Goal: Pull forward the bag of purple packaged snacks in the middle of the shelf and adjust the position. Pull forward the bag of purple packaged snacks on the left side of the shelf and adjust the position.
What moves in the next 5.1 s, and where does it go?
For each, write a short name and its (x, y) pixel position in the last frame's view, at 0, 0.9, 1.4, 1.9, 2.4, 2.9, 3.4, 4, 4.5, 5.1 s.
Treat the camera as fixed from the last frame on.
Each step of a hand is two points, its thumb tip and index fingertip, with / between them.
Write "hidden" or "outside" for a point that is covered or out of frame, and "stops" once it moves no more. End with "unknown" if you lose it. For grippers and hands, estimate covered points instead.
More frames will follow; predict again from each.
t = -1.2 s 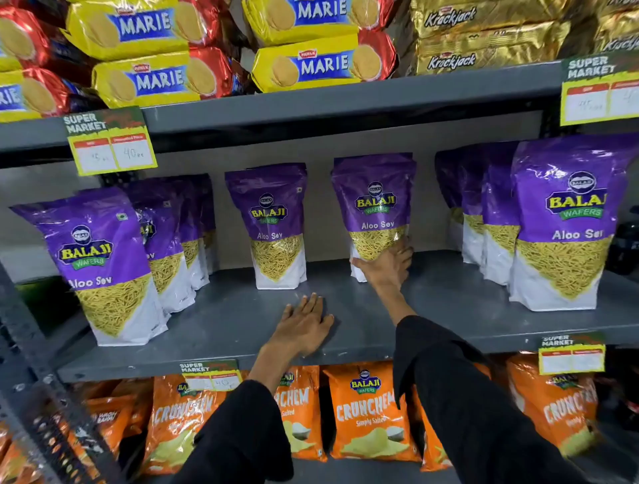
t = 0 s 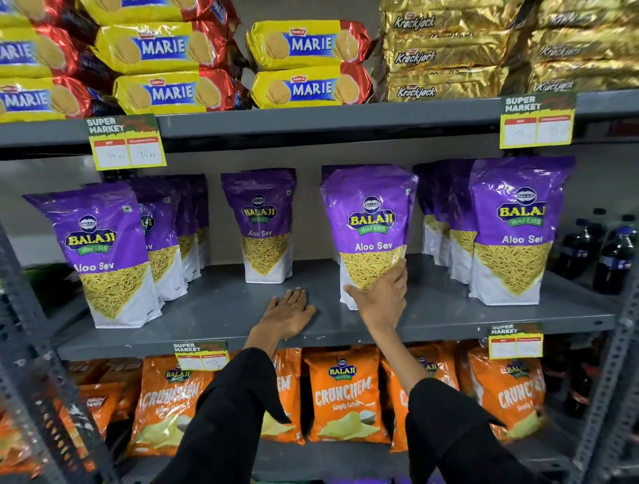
purple Balaji Aloo Sev bag: (263, 228) (263, 228) (263, 228) (263, 228) (261, 227) (254, 240) (249, 250) (247, 250) (244, 244) (242, 244)
left hand: (311, 304)/(303, 289) (311, 304)/(303, 288) (246, 305)/(243, 290) (215, 306)/(215, 293) (217, 305)/(218, 292) (214, 305)/(215, 291) (214, 306)/(215, 294) (206, 312)/(213, 297) stops
right hand: (345, 287)/(405, 263) (345, 286)/(405, 263) (277, 288)/(310, 267) (237, 263)/(295, 249) (233, 267)/(288, 250) (221, 288)/(282, 265) (215, 304)/(279, 277) (214, 308)/(277, 276) (212, 299)/(274, 270) (213, 300)/(273, 269)

